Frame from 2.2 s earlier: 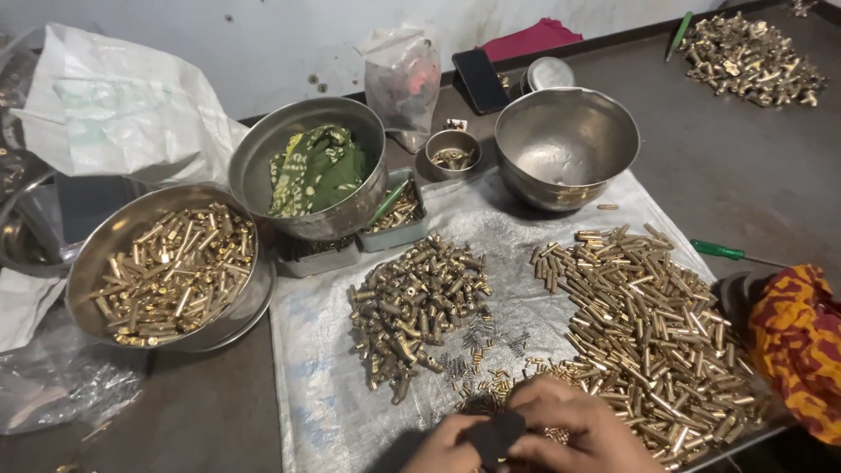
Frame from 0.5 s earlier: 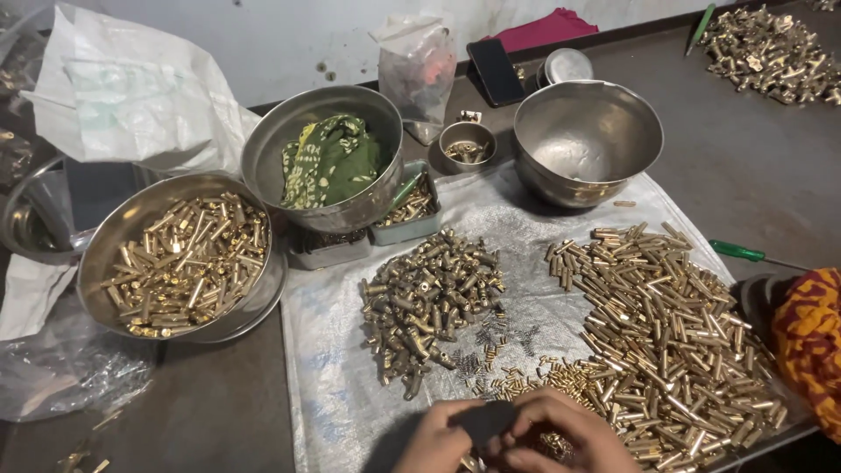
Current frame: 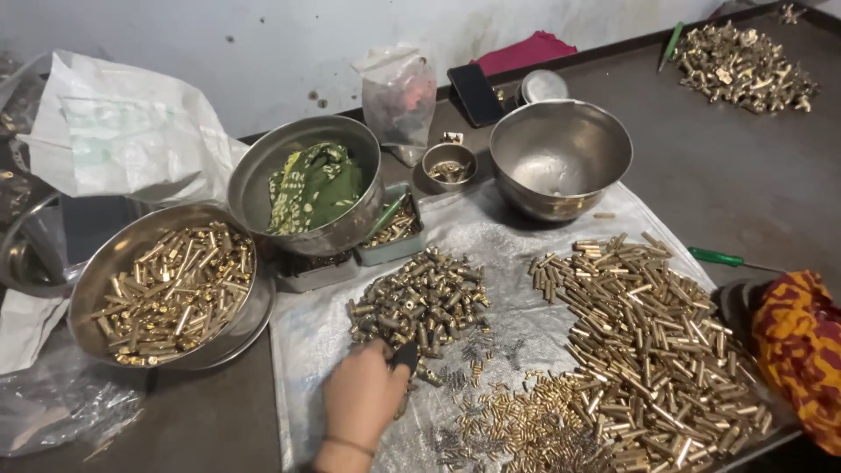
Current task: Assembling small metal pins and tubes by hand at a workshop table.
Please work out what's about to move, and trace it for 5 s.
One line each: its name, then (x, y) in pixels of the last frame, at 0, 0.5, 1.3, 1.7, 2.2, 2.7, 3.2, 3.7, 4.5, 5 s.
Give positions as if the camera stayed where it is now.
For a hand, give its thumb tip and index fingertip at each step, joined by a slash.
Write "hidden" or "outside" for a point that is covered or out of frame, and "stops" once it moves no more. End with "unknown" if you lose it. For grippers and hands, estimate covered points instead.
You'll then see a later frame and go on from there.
brass T-shaped fitting: hidden hidden (446, 441) (457, 440) (473, 454) (468, 451) (475, 470) (484, 463) (436, 451) (433, 451)
left hand: (400, 366)/(385, 362) (401, 375)/(382, 369) (464, 458)/(467, 442) (464, 454)/(468, 433) (479, 467)/(478, 446) (477, 464)/(474, 440) outside outside (424, 404)/(456, 435) (426, 412)/(446, 428)

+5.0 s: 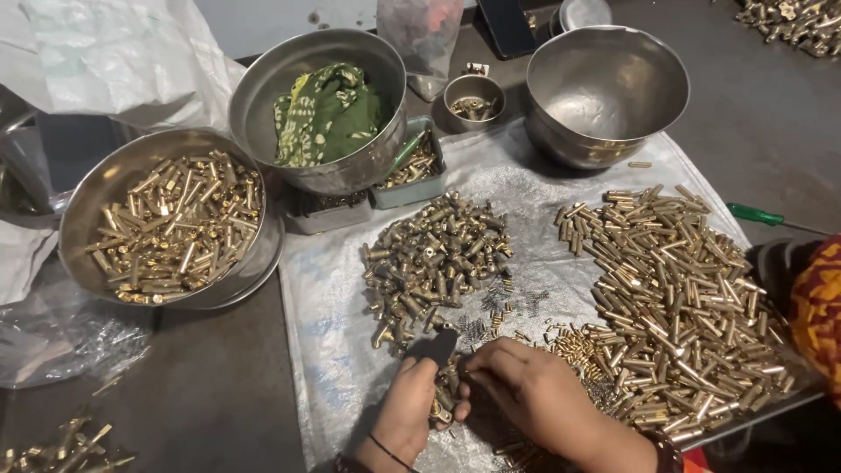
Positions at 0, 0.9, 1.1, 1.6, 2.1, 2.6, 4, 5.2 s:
brass T-shaped fitting: (445, 392) (217, 390) hidden hidden hidden hidden hidden hidden
brass T-shaped fitting: (435, 362) (435, 362) (435, 362) (440, 355) (388, 369) (442, 371) (487, 392) (463, 400)
left hand: (440, 354)/(460, 370) (236, 391)/(221, 369) (198, 404)/(165, 370) (414, 378)/(421, 352) (400, 375)/(400, 355) (454, 382)/(463, 360) (493, 416)/(508, 393) (469, 372)/(482, 395)
right hand: (478, 383)/(474, 369) (587, 380)/(585, 371) (597, 387)/(593, 375) (591, 384)/(593, 372) (452, 380)/(457, 367) (525, 357)/(520, 342) (513, 379)/(503, 369) (517, 339)/(512, 324)

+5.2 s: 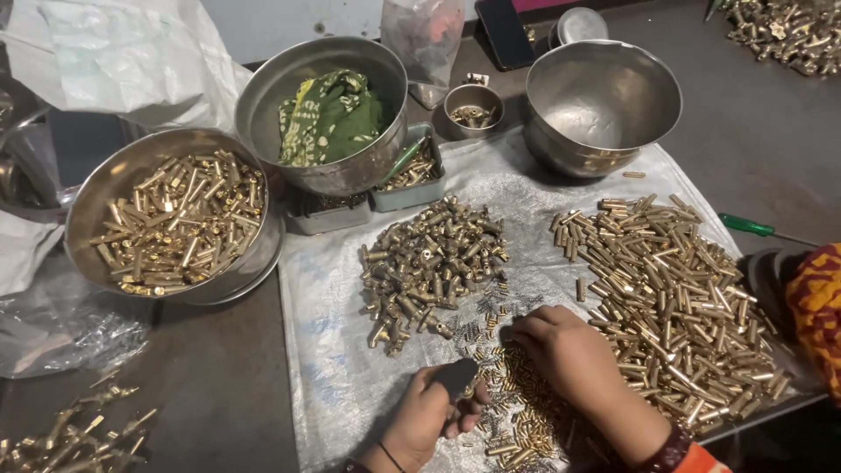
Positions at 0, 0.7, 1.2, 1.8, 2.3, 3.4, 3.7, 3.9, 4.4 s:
brass T-shaped fitting: (463, 398) (463, 397) (465, 404) (466, 393) (467, 382) (466, 387) (468, 384) stops
left hand: (470, 373)/(482, 396) (450, 375)/(461, 385) (457, 372)/(466, 384) (460, 388)/(478, 369) (471, 405)/(495, 387) (474, 409)/(491, 394) (479, 406)/(498, 391) (470, 411)/(495, 388) (483, 403)/(489, 398)
right hand: (517, 341)/(512, 326) (486, 391)/(481, 376) (481, 396)/(485, 380) (462, 333)/(456, 321) (528, 305)/(531, 291) (482, 387)/(481, 376) (565, 285)/(577, 274) (576, 293)/(586, 284) (491, 371)/(484, 362)

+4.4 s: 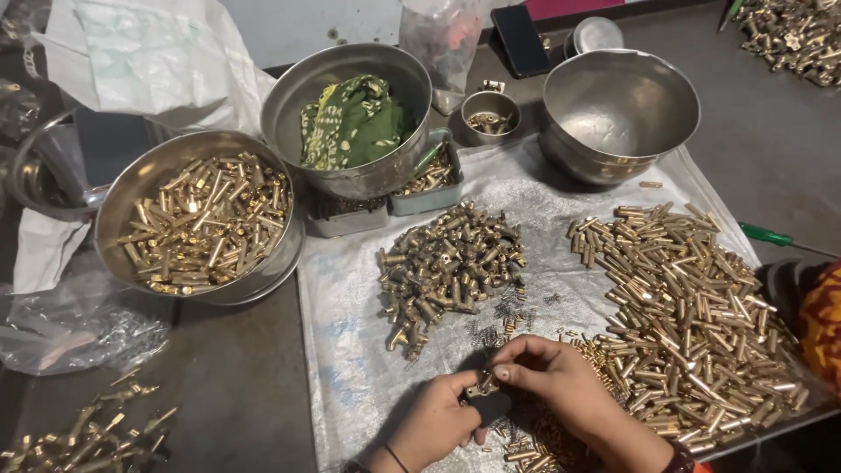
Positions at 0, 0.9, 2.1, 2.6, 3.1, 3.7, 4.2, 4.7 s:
brass T-shaped fitting: (481, 386) (466, 409) (457, 404) (462, 413) hidden hidden hidden hidden
left hand: (493, 407)/(499, 402) (474, 373)/(490, 402) (451, 371)/(472, 387) (460, 372)/(475, 386) (182, 443)/(167, 402) (421, 364)/(399, 324) (470, 377)/(467, 347) (425, 354)/(425, 323)
right hand: (502, 374)/(494, 365) (576, 334)/(577, 321) (474, 392)/(478, 380) (478, 399)/(485, 388) (571, 400)/(572, 389) (570, 392)/(568, 378) stops

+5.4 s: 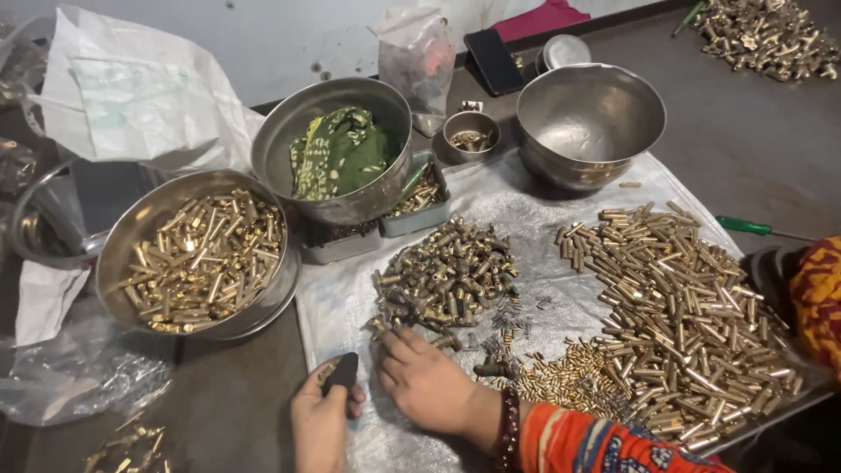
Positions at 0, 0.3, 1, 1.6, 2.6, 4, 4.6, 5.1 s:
brass T-shaped fitting: (325, 376) (329, 367) (538, 422) (524, 401) (515, 367) hidden (504, 398) (514, 378)
left hand: (346, 379)/(351, 362) (348, 367)/(348, 350) (544, 449)/(560, 421) (547, 424)/(551, 402) (532, 384)/(540, 369) (550, 402)/(552, 425) (504, 367)/(515, 399) (507, 336)/(527, 389)
right hand: (396, 390)/(384, 360) (415, 397)/(411, 379) (569, 425)/(565, 409) (629, 310)/(632, 287) (613, 350)/(598, 330) (555, 413)/(551, 400) (538, 317)/(534, 306) (574, 374)/(563, 357)

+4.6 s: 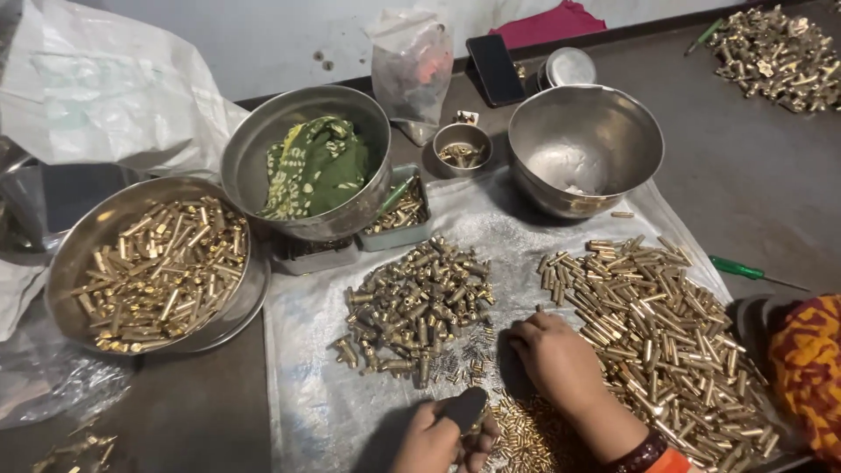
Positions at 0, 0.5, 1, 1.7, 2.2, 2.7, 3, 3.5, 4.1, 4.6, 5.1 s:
brass T-shaped fitting: (473, 431) (484, 416) (507, 446) hidden hidden hidden hidden hidden hidden hidden hidden
brass T-shaped fitting: hidden hidden hidden hidden (425, 383) (463, 437) (475, 438) (505, 426) (498, 441) (460, 391) (501, 427)
left hand: (476, 398)/(485, 432) (480, 369)/(496, 428) (499, 388)/(515, 427) (415, 380)/(406, 363) (416, 398)/(437, 380) (474, 456)/(489, 437) (470, 462)/(490, 447) (510, 460)/(524, 430) outside/(523, 453) (471, 418)/(483, 398) (507, 453)/(520, 433)
right hand: (517, 346)/(514, 333) (546, 416)/(537, 397) (533, 439)/(537, 424) (530, 471)/(537, 466) (523, 422)/(521, 402) (507, 375)/(512, 358) (538, 436)/(541, 420) (549, 428)/(543, 401) (546, 318)/(554, 304) (561, 341)/(555, 330) (521, 409)/(510, 396)

